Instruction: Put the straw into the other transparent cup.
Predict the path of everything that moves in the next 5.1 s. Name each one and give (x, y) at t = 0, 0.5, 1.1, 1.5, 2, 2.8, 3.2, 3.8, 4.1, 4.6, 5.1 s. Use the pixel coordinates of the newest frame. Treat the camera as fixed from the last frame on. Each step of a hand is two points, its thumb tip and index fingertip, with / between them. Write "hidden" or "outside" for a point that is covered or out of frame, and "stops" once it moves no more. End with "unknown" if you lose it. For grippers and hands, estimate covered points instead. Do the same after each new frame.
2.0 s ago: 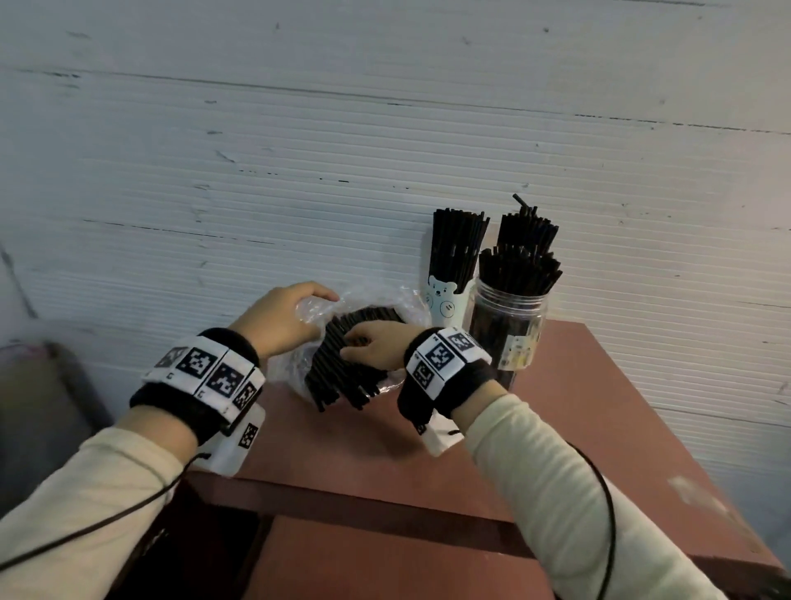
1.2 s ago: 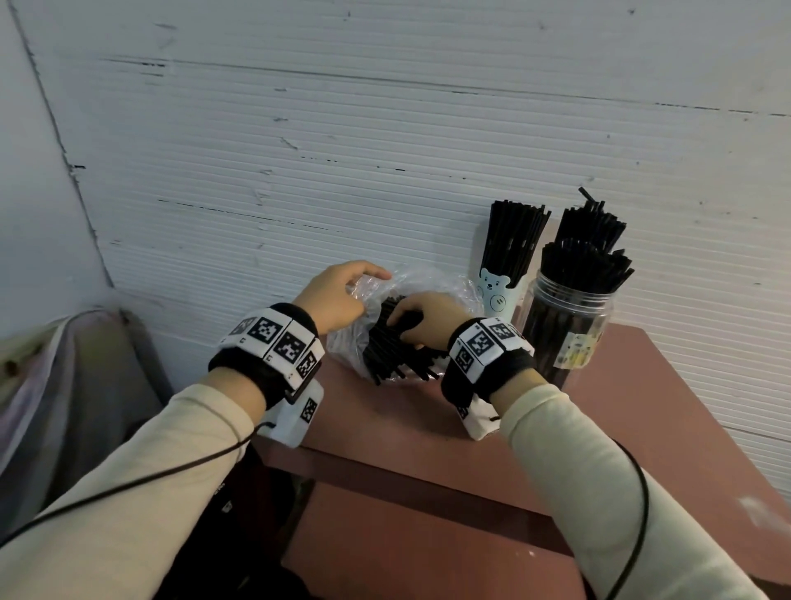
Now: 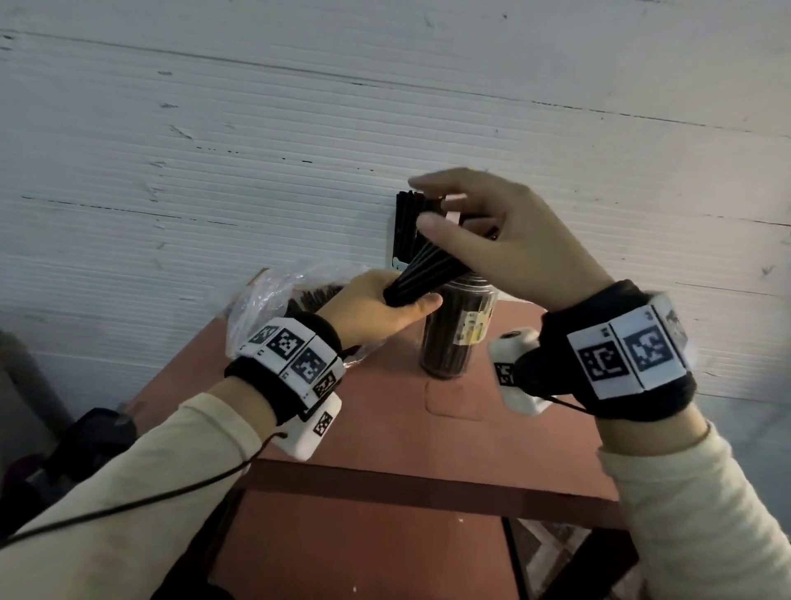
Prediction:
bunch of black straws: (408, 285) (400, 321) (394, 302) (438, 316) (546, 173) (463, 293) hidden hidden hidden hidden hidden
clear plastic bag: (294, 312) (294, 312) (294, 312) (294, 312) (294, 312) (294, 312) (294, 312) (294, 312) (310, 316) (299, 322) (300, 322)
left hand: (439, 295)/(409, 316) (444, 306)/(433, 316) (444, 302)/(422, 327) (477, 366)/(471, 357) (484, 312)/(445, 232) (477, 308)/(457, 246) (478, 310)/(459, 252) (346, 282)/(377, 256) (278, 310)/(302, 276) (250, 313)/(292, 283) (246, 328)/(291, 293)
right hand: (423, 213)/(410, 181) (391, 238)/(383, 230) (391, 261)/(436, 178) (415, 300)/(432, 301) (536, 145)/(544, 155) (465, 196)/(499, 141) (455, 228)/(446, 201) (408, 247)/(394, 252) (304, 330)/(317, 331) (278, 360)/(278, 328) (296, 362)/(273, 349)

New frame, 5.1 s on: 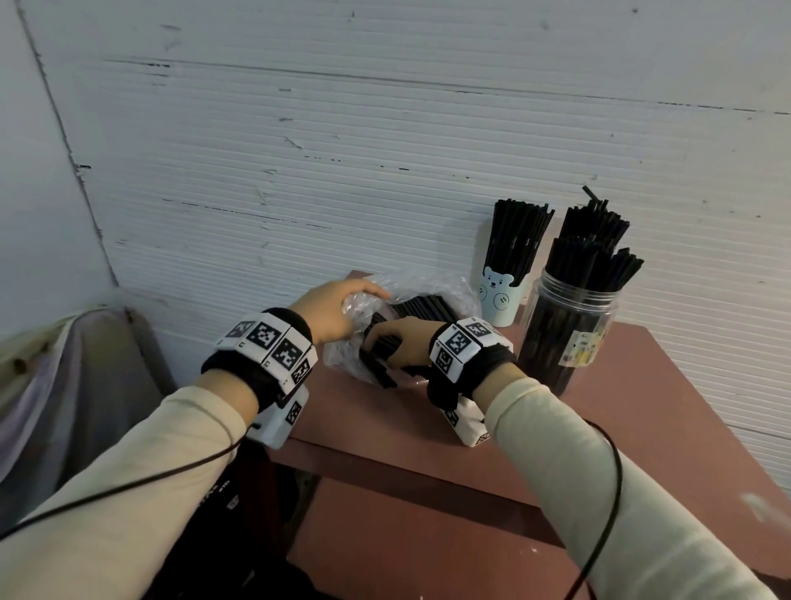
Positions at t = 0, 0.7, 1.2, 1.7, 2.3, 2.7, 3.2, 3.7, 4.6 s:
bunch of black straws: (386, 346) (397, 329) (441, 323) (515, 315) (517, 328) (517, 312) (591, 294) (692, 185) (600, 265)
clear plastic bag: (402, 328) (403, 329) (424, 330) (396, 321) stops
left hand: (349, 329)/(391, 298) (352, 328)/(385, 294) (408, 339)/(415, 280) (542, 325)/(507, 342) (554, 346)/(543, 357) (557, 329)/(528, 363) (614, 357)/(600, 341) (609, 334)/(558, 244) (591, 331)/(562, 263)
right hand: (390, 365)/(368, 350) (395, 346)/(385, 335) (465, 354)/(436, 337) (546, 297)/(528, 267) (513, 264)/(504, 221) (506, 276)/(534, 206) (562, 272)/(576, 282) (678, 154)/(679, 166) (591, 198)/(598, 153)

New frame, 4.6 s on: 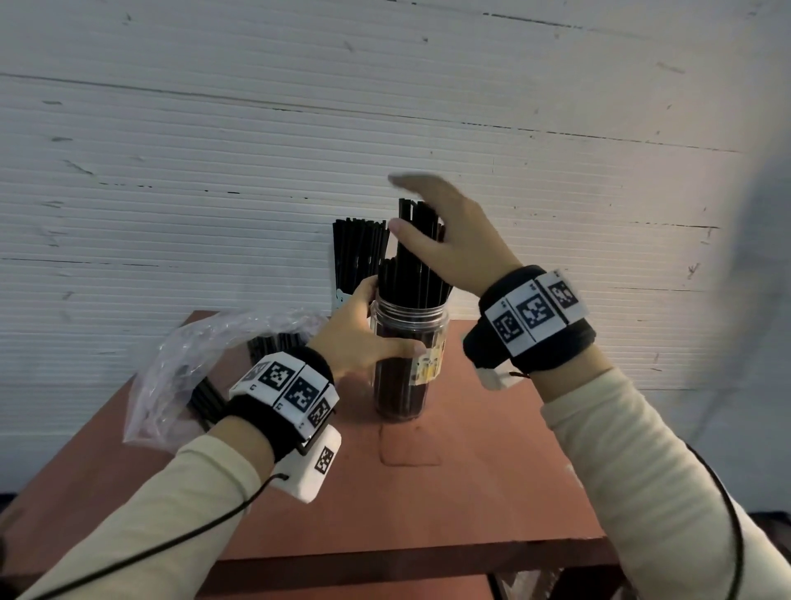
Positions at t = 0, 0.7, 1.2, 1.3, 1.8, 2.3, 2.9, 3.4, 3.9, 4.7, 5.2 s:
bunch of black straws: hidden hidden hidden hidden (264, 361) (264, 359) (324, 375) (359, 356) (352, 379) (375, 362) (468, 221)
clear plastic bag: (216, 375) (216, 375) (230, 387) (227, 382) (230, 376) (225, 384) (210, 386) stops
left hand: (425, 346)/(395, 280) (420, 358)/(384, 274) (200, 351)/(225, 327) (184, 375)/(219, 342) (182, 351)/(231, 311) (184, 363)/(220, 322) (316, 405)/(331, 361) (408, 359)/(398, 368) (393, 408)/(386, 399) (416, 407)/(418, 406) (441, 344)/(376, 263)
right hand: (393, 218)/(394, 173) (384, 260)/(378, 219) (251, 380)/(271, 390) (246, 386)/(268, 378) (264, 387)/(257, 370) (279, 377)/(250, 373) (336, 405)/(304, 395) (352, 283)/(335, 250) (334, 322)/(325, 301) (328, 390)/(334, 359) (438, 200)/(450, 210)

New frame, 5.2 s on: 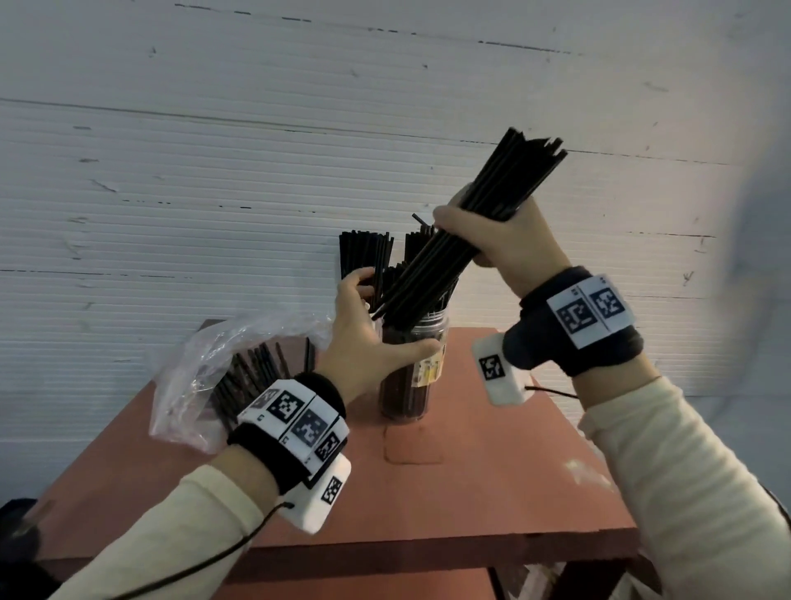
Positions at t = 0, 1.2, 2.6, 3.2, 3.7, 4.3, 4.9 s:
bunch of black straws: (463, 233) (431, 263) hidden hidden hidden hidden hidden
left hand: (440, 345)/(380, 272) (433, 344)/(406, 287) (428, 342)/(407, 291) (251, 311)/(264, 291) (188, 387)/(239, 347) (188, 377)/(238, 331) (191, 378)/(238, 331)
right hand: (436, 214)/(447, 222) (398, 253)/(407, 256) (402, 287)/(390, 261) (306, 347)/(291, 350) (271, 389)/(287, 373) (239, 411)/(233, 385) (267, 409)/(257, 398)

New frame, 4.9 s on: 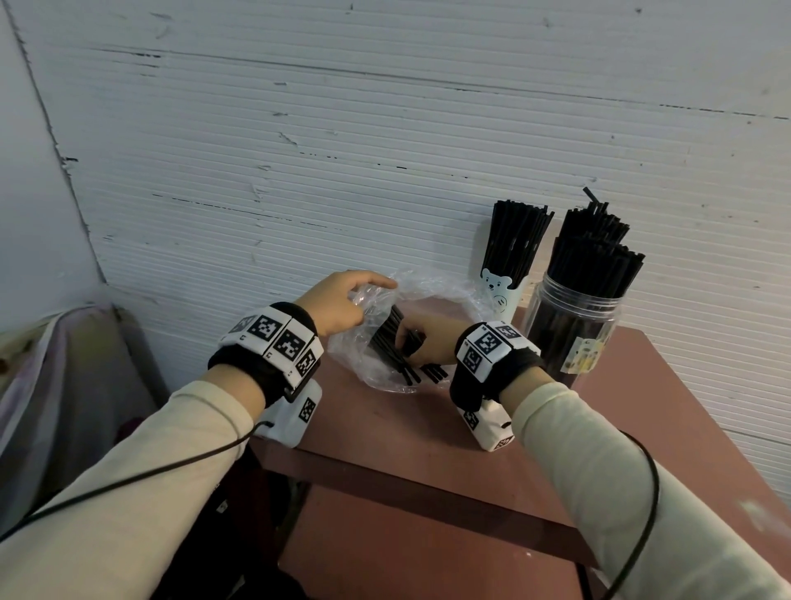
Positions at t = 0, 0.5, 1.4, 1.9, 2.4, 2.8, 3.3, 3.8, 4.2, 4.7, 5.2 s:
bunch of black straws: (408, 340) (432, 330) (551, 319) (526, 344) (523, 330) (565, 348) (744, 168) (711, 192) (703, 206) (639, 259) (621, 288)
transparent jar with yellow label: (569, 334) (569, 334) (569, 334) (569, 334) (569, 334) (572, 341) (576, 348) (582, 361) (590, 369) (589, 369) (597, 369)
left hand: (354, 318)/(396, 283) (365, 320)/(394, 286) (580, 311)/(545, 349) (563, 362)/(546, 374) (563, 346)/(548, 374) (590, 383)/(593, 384) (626, 325)/(569, 228) (622, 334)/(605, 287) (617, 300)/(606, 282) (608, 340)/(579, 269) (616, 335)/(583, 284)
right hand: (409, 361)/(400, 348) (445, 349)/(423, 343) (568, 250)/(572, 230) (521, 269)/(503, 264) (530, 285)/(566, 219) (532, 330)/(571, 341) (716, 141)/(704, 168) (695, 159)/(688, 190) (686, 172)/(686, 206) (595, 245)/(615, 253) (624, 208)/(615, 186)

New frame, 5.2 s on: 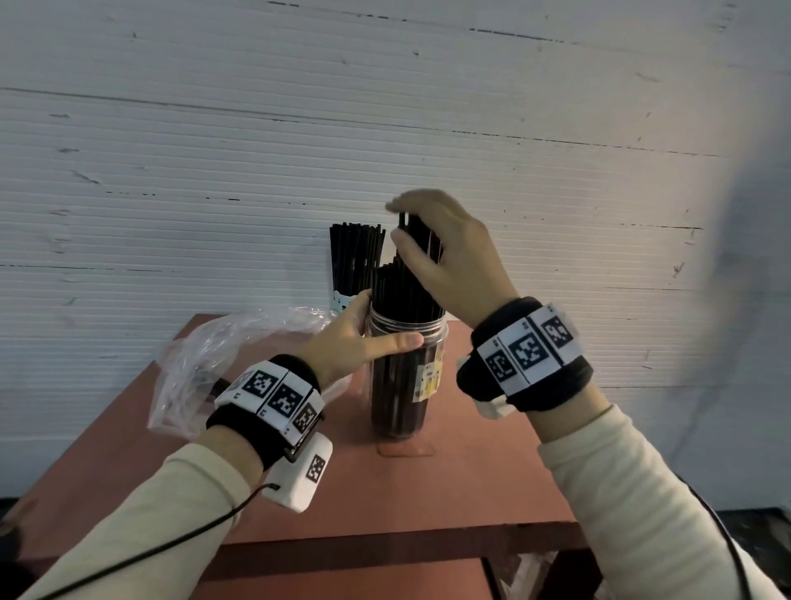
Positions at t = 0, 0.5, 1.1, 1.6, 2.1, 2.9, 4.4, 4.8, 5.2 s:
thin bunch of black straws: (221, 387) (221, 387) (221, 387) (234, 397) (256, 388) (311, 359) (374, 325) (483, 201) (467, 202)
clear plastic bag: (237, 367) (237, 367) (237, 367) (245, 376) (258, 375) (245, 368) stops
left hand: (423, 339)/(404, 294) (422, 337)/(395, 293) (335, 326)/(330, 284) (202, 386)/(225, 338) (195, 380)/(225, 336) (328, 359)/(328, 386) (412, 379)/(402, 382) (438, 333)/(380, 240) (437, 324)/(423, 285)
right hand: (401, 226)/(394, 206) (398, 297)/(392, 266) (340, 284)/(333, 268) (218, 411)/(211, 397) (263, 409)/(241, 409) (316, 364)/(298, 359) (347, 317)/(370, 335) (459, 177)/(465, 201) (443, 183)/(451, 204)

